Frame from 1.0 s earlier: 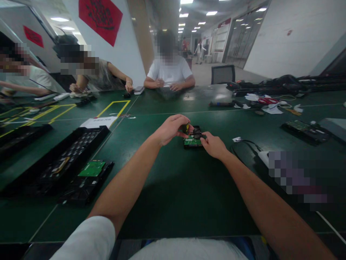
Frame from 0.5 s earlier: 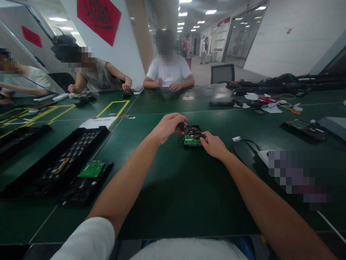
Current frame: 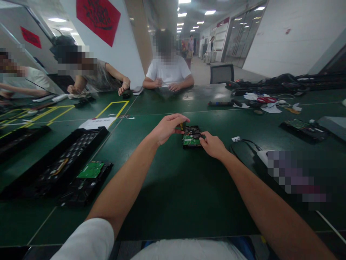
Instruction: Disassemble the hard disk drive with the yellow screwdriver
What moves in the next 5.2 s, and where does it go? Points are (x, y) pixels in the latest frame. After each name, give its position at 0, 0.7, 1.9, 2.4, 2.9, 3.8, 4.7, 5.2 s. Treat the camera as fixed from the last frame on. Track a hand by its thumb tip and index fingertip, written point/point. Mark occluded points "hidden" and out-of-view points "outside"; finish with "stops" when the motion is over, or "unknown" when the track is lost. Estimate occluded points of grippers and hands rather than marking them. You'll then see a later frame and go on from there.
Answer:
left hand: (187, 118)/(189, 122) (182, 116)/(185, 120) (182, 116)/(184, 118) (186, 119)/(189, 120) (183, 115)/(182, 117) (184, 116)/(187, 118) stops

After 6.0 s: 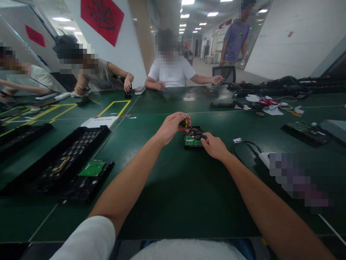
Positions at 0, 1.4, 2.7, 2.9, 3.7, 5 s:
left hand: (187, 115)/(190, 118) (185, 115)/(187, 116) (192, 118)/(190, 121) (191, 118)/(192, 123) (188, 117)/(188, 120) (191, 120)/(194, 125)

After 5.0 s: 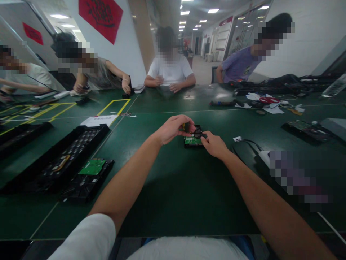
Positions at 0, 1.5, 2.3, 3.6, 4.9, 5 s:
left hand: (191, 119)/(193, 125) (195, 119)/(193, 125) (189, 118)/(190, 123) (191, 117)/(193, 124) (190, 115)/(189, 121) (189, 115)/(187, 119)

